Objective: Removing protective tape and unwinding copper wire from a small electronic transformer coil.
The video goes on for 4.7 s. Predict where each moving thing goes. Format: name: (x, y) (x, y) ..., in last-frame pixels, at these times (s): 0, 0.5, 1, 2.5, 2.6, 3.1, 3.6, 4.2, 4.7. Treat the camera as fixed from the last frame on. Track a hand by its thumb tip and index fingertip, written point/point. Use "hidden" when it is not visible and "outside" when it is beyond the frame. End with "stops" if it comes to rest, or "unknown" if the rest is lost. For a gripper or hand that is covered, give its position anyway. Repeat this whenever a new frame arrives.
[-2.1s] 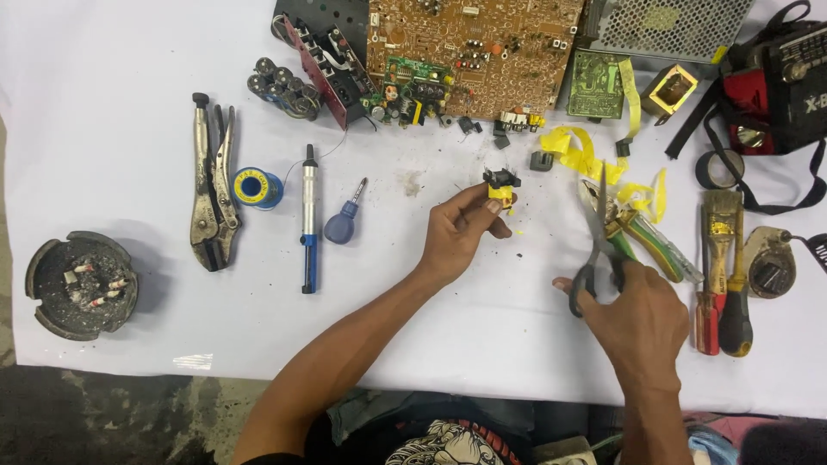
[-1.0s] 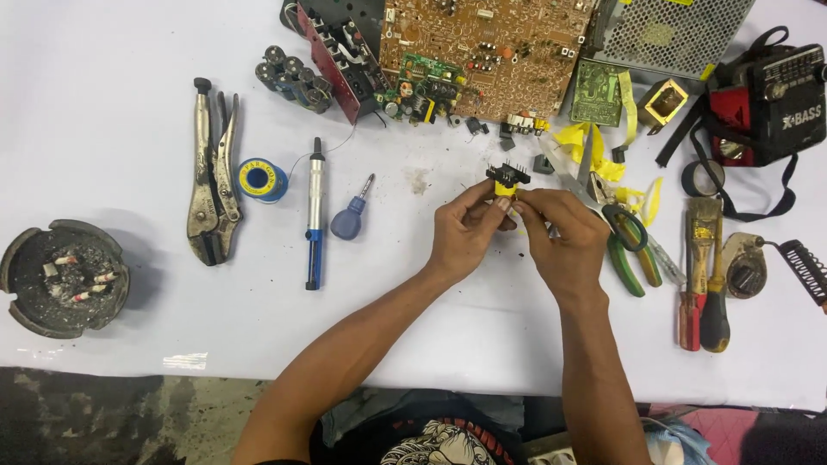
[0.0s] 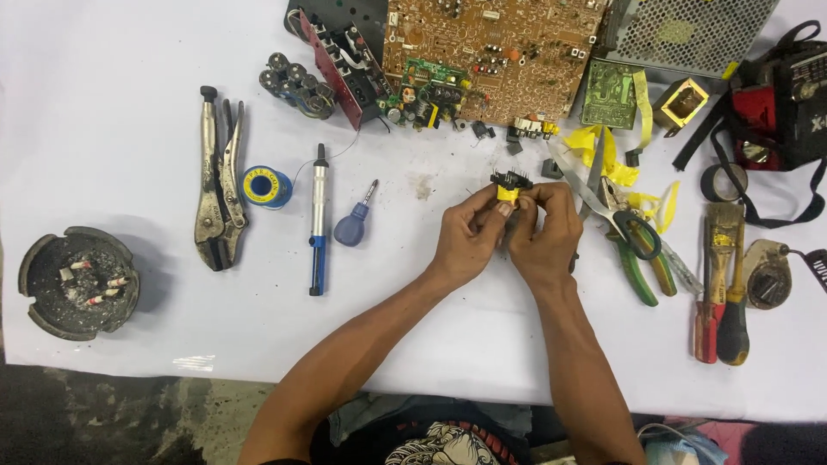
small transformer coil with yellow tape: (508, 190) (512, 193) (516, 193) (520, 196) (521, 196) (526, 205) (518, 195) (517, 199) (519, 202)
left hand: (504, 211)/(508, 192) (507, 206)/(516, 188) (514, 213)/(514, 189) (517, 214)/(523, 194) (523, 216)/(520, 179) (524, 227)/(525, 181) (518, 221)/(509, 173) (524, 231)/(505, 192) (524, 235)/(511, 198)
right hand: (533, 192)/(531, 198) (564, 185)/(557, 195) (530, 205)/(532, 201) (521, 210)/(537, 189) (522, 208)/(538, 187) (534, 215)/(537, 189) (535, 211)/(553, 192) (532, 204)/(533, 206) (532, 207)/(538, 211)

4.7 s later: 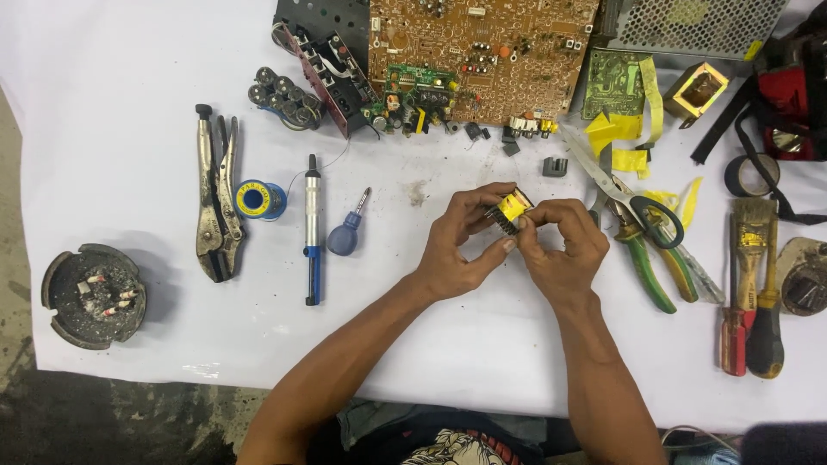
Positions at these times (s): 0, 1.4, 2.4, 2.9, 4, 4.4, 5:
small transformer coil with yellow tape: (510, 208) (503, 190) (521, 206) (516, 202) (502, 192) stops
left hand: (515, 243)/(499, 205) (494, 206)/(496, 172) (516, 230)/(510, 192) (515, 226)/(506, 185) (505, 217)/(492, 186) stops
right hand: (527, 212)/(531, 217) (535, 212)/(534, 210) (534, 210)/(538, 219) (544, 209)/(554, 194) (596, 238)/(620, 216) (640, 240)/(656, 200) (593, 256)/(646, 224)

